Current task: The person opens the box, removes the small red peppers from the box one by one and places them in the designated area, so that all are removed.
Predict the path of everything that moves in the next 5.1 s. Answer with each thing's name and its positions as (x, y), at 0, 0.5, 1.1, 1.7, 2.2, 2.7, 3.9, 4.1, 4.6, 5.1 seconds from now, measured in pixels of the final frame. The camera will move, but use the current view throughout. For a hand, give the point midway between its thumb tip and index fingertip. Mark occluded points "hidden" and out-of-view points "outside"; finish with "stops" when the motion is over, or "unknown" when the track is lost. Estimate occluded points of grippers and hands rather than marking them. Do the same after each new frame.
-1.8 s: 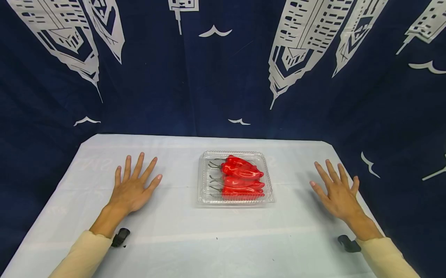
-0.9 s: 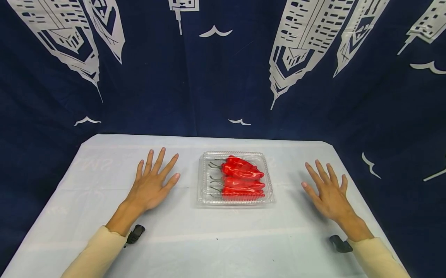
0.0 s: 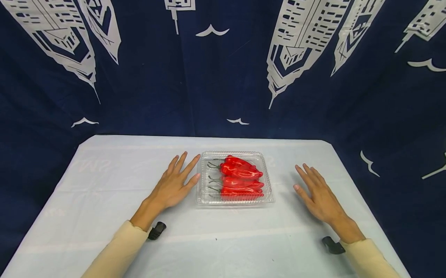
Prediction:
left hand: (204, 166) (209, 166) (210, 170) stops
right hand: (300, 176) (294, 177) (288, 176) (283, 174) (278, 178) (276, 176) (273, 179) (272, 180) (274, 182) (271, 185)

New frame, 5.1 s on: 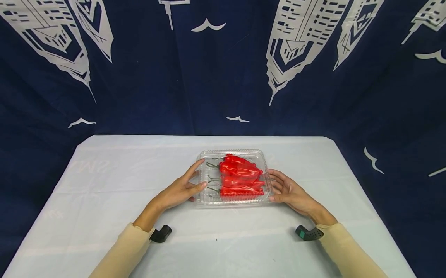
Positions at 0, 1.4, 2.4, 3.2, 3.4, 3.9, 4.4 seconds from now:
right hand: (272, 184) (275, 196) (275, 198) stops

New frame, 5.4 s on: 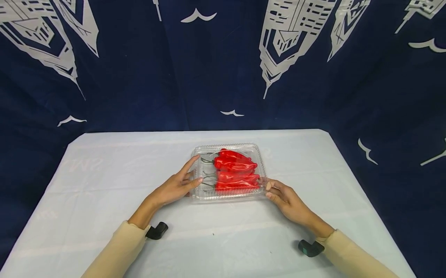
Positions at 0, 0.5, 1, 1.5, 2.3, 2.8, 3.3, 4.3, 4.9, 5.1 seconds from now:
right hand: (271, 195) (270, 194) (271, 196) (271, 194) (271, 191) (271, 190) (270, 186) (267, 176) (266, 173) (266, 173)

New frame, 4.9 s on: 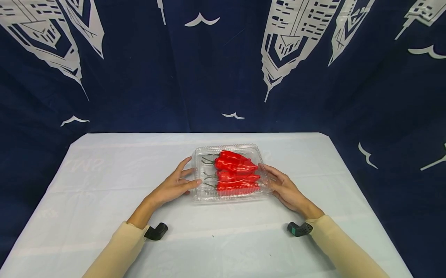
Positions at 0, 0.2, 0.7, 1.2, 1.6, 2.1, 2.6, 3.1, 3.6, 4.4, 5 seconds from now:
left hand: (201, 169) (201, 170) (198, 172) (199, 171) (200, 172) (200, 170) (200, 169) (200, 170) (200, 172) (199, 177) (200, 179)

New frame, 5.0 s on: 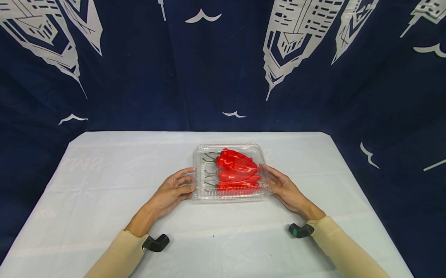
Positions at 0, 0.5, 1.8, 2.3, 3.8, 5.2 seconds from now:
left hand: (200, 179) (201, 181) (203, 189) (203, 192) (205, 194) (206, 194)

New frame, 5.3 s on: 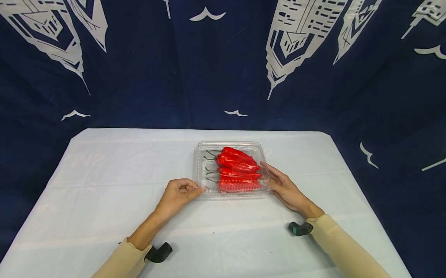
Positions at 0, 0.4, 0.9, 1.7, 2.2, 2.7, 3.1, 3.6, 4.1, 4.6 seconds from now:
clear plastic clamshell box with hinged lid: (232, 168) (233, 167) (233, 165) (229, 150) stops
left hand: (207, 191) (203, 185) (203, 184) (203, 181) (205, 174) (216, 161) (224, 158) (233, 153) (242, 158) (245, 163)

